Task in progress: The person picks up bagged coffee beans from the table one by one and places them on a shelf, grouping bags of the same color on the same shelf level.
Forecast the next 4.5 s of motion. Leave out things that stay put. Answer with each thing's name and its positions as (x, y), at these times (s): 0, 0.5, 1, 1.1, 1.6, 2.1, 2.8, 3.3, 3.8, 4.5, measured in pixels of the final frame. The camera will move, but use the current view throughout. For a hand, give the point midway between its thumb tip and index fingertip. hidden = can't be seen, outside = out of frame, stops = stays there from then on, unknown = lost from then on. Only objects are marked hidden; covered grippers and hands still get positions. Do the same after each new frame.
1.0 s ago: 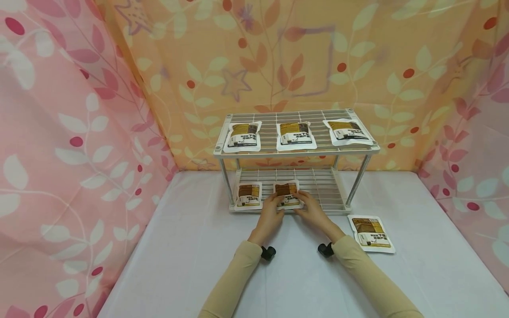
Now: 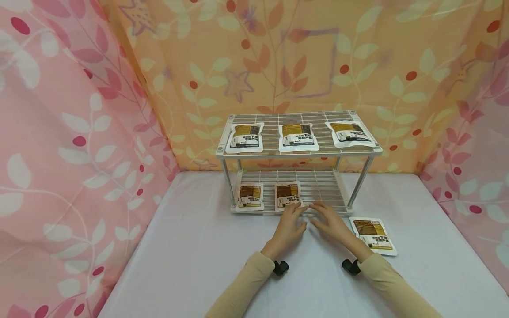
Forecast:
white and brown coffee bean bag: (373, 236) (373, 236) (373, 236) (373, 236) (371, 236) (371, 236) (371, 236) (367, 235) (360, 234) (342, 225)
left hand: (307, 216) (318, 228) (333, 236) (335, 237) (347, 240) (356, 242) (363, 242) (362, 244) (353, 245) (333, 236)
right hand: (311, 214) (324, 219) (339, 221) (342, 222) (358, 224) (373, 229) (382, 235) (378, 240) (369, 240) (352, 232)

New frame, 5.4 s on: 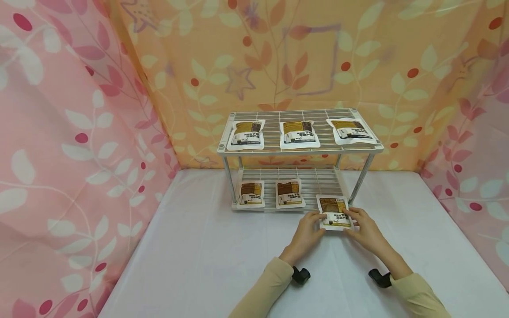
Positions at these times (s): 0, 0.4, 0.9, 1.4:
white and brown coffee bean bag: (335, 213) (332, 206) (330, 200) (328, 196)
left hand: (326, 223) (326, 217) (325, 211) (326, 205)
right hand: (345, 221) (344, 214) (341, 209) (338, 204)

